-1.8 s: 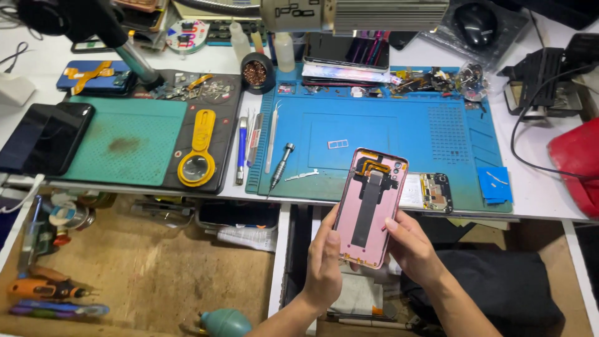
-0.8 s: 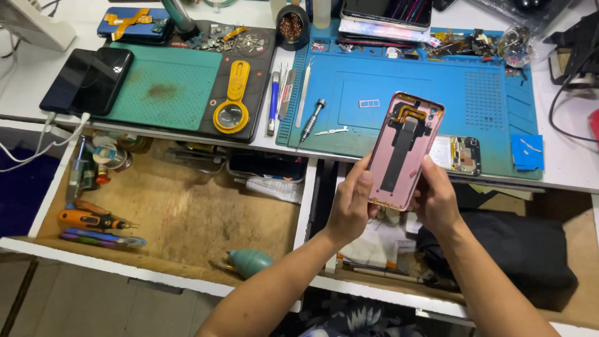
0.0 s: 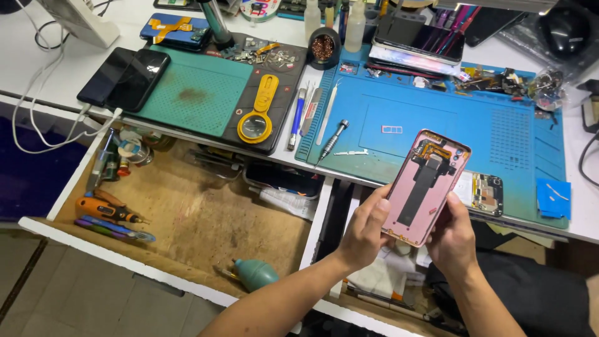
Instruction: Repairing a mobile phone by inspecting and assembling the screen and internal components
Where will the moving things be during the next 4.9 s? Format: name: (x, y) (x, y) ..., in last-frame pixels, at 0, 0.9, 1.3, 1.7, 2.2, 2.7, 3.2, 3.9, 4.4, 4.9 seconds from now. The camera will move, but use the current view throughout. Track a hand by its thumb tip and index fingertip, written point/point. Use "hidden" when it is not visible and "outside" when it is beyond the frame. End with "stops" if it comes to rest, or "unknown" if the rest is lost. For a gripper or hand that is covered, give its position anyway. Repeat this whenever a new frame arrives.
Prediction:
pink phone back cover: (423, 187) (425, 194) (442, 200) (451, 206) (434, 209) (426, 215) (429, 217) (420, 224) (417, 231) (417, 244)
left hand: (388, 200)/(409, 184) (392, 206)/(410, 193) (400, 205)/(413, 188) (408, 213)/(413, 193) (434, 231)/(425, 231) (423, 230)/(414, 229) (431, 223)/(422, 229) (399, 199)/(402, 193) (370, 172)/(356, 145) (366, 170)/(369, 162)
right hand: (450, 194)/(428, 209) (453, 200)/(427, 206) (473, 198)/(425, 172) (496, 195)/(432, 167) (464, 203)/(408, 176) (458, 200)/(405, 178) (466, 202)/(404, 180) (450, 203)/(387, 203) (449, 205)/(383, 200) (454, 204)/(376, 218)

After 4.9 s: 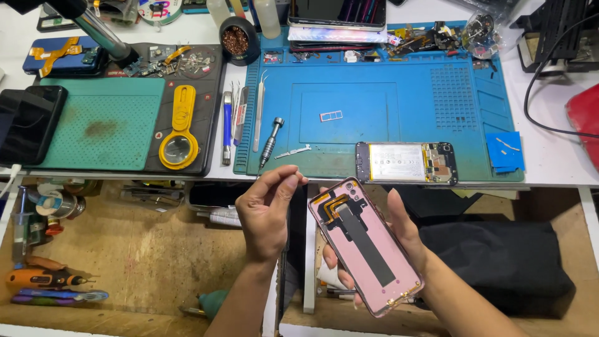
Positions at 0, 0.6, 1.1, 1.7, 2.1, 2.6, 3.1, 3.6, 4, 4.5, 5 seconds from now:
pink phone back cover: (366, 246) (368, 262) (362, 250) (348, 213) (358, 205) (363, 203) (364, 203) (364, 204) (363, 207) (362, 213) (360, 215)
tiny phone side button: (299, 175) hidden hidden hidden hidden hidden hidden (302, 180) (303, 179) (307, 181) (311, 182)
left hand: (295, 178)/(296, 169) (330, 219)/(334, 217) (319, 199)/(324, 199) (279, 193)/(284, 187) (297, 196)/(303, 190) (299, 200)/(304, 192) (298, 195)/(303, 190) (302, 184)/(292, 171) (303, 184)/(293, 165) (305, 185)/(302, 164) (311, 185)/(309, 183)
right hand: (395, 194)/(320, 226) (387, 207)/(324, 261) (375, 192)/(316, 233) (353, 240)/(350, 171) (375, 215)/(351, 180) (383, 208)/(351, 180) (385, 209)/(354, 180) (384, 210)/(353, 179) (385, 213)/(353, 182) (382, 223)/(351, 188) (382, 225)/(350, 190)

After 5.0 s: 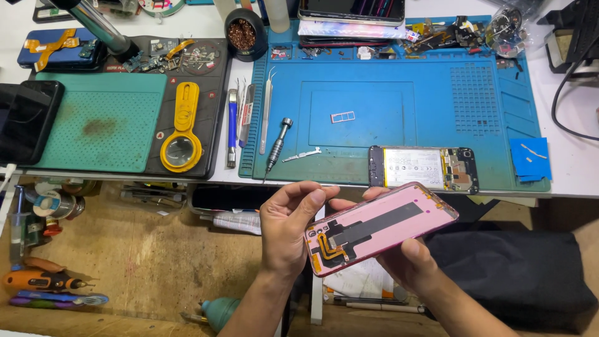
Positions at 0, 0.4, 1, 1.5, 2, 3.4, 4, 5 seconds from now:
tiny phone side button: (323, 188) (323, 189) (324, 190) (332, 194) hidden (318, 170) (319, 171) hidden
left hand: (323, 192)/(320, 189) (325, 206)/(316, 197) (320, 193)/(314, 186) (327, 197)/(328, 191) (334, 204)/(334, 202) (314, 174)/(316, 169) (313, 182)/(317, 171) (316, 185)/(321, 171)
right hand: (405, 242)/(367, 199) (406, 245)/(365, 197) (403, 247)/(366, 199) (408, 248)/(369, 199) (407, 250)/(369, 198) (396, 255)/(361, 205) stops

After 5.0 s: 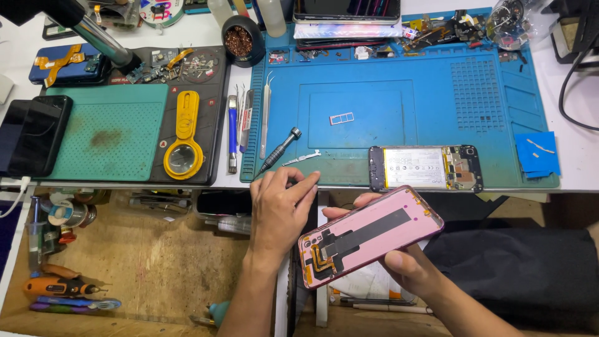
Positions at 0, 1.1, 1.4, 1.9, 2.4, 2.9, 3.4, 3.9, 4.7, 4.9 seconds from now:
pink phone back cover: (370, 237) (370, 237) (370, 238) (369, 238) (370, 237) (378, 233) (411, 212) (384, 218) (346, 283) (349, 284)
left hand: (314, 189)/(319, 174) (311, 188)/(319, 174) (311, 188)/(318, 173) (311, 188)/(319, 173) (307, 186)/(312, 162) (303, 184)/(307, 166) (303, 230)/(323, 164) (312, 234)/(320, 175) (288, 220)/(322, 181) (298, 231)/(337, 192)
right hand: (390, 254)/(359, 206) (389, 255)/(358, 207) (390, 254)/(359, 208) (390, 255)/(359, 206) (390, 254)/(359, 206) (398, 254)/(367, 197) (429, 240)/(411, 177) (408, 252)/(387, 185) (372, 278)/(326, 246) (359, 275)/(336, 258)

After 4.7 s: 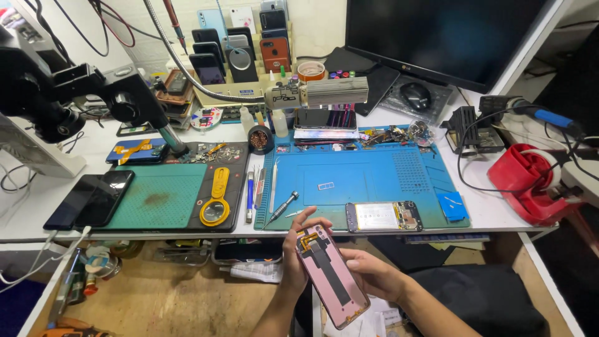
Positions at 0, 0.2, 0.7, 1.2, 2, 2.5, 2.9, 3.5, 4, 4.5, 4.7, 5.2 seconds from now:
pink phone back cover: (332, 276) (335, 278) (337, 272) (343, 271) (344, 226) (325, 232) (336, 249) (337, 243) (341, 242) (342, 239) (353, 223) (346, 225)
left hand: (295, 229)/(314, 210) (301, 233)/(324, 215) (294, 230)/(317, 217) (307, 231)/(329, 219) (298, 225)/(300, 249) (279, 218)/(300, 236) (299, 222)/(309, 248) (310, 226)/(314, 258) (325, 235)/(319, 256) (324, 235)/(323, 257) (318, 228)/(324, 237) (306, 221)/(304, 214)
right hand: (348, 266)/(318, 259) (341, 273)/(326, 269) (349, 252)/(321, 271) (354, 239)/(314, 270) (387, 212)/(349, 208) (366, 236)/(333, 239) (354, 236)/(315, 250) (359, 235)/(320, 251) (362, 235)/(328, 251) (364, 233)/(329, 251) (372, 219)/(337, 222) (366, 222)/(330, 223)

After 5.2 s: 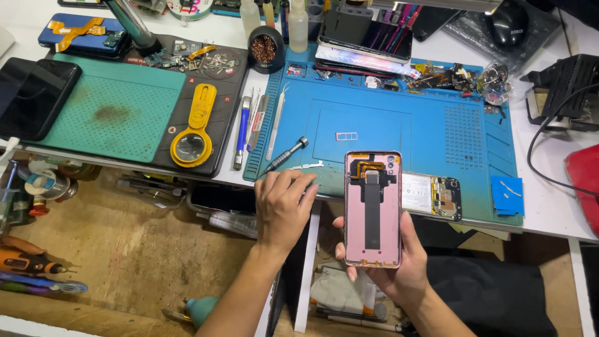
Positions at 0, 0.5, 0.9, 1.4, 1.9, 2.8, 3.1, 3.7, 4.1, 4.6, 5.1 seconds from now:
pink phone back cover: (373, 210) (358, 219) (359, 224) (341, 259) (338, 240) (342, 242) (341, 237) (343, 229) (358, 217) (364, 215) (364, 217)
left hand: (315, 187)/(314, 178) (322, 187)/(318, 184) (316, 178)/(310, 177) (298, 193)/(307, 199) (290, 184)/(301, 186) (288, 187)/(298, 191) (291, 187)/(299, 188) (272, 176)/(274, 176) (276, 176)/(262, 173) (275, 176)/(264, 165) (276, 175)/(266, 166)
right hand: (404, 214)/(350, 201) (391, 216)/(333, 210) (386, 216)/(335, 219) (364, 236)/(317, 257) (394, 216)/(341, 223) (374, 240)/(340, 209) (370, 237)/(343, 214) (375, 232)/(346, 217) (384, 224)/(362, 210) stops

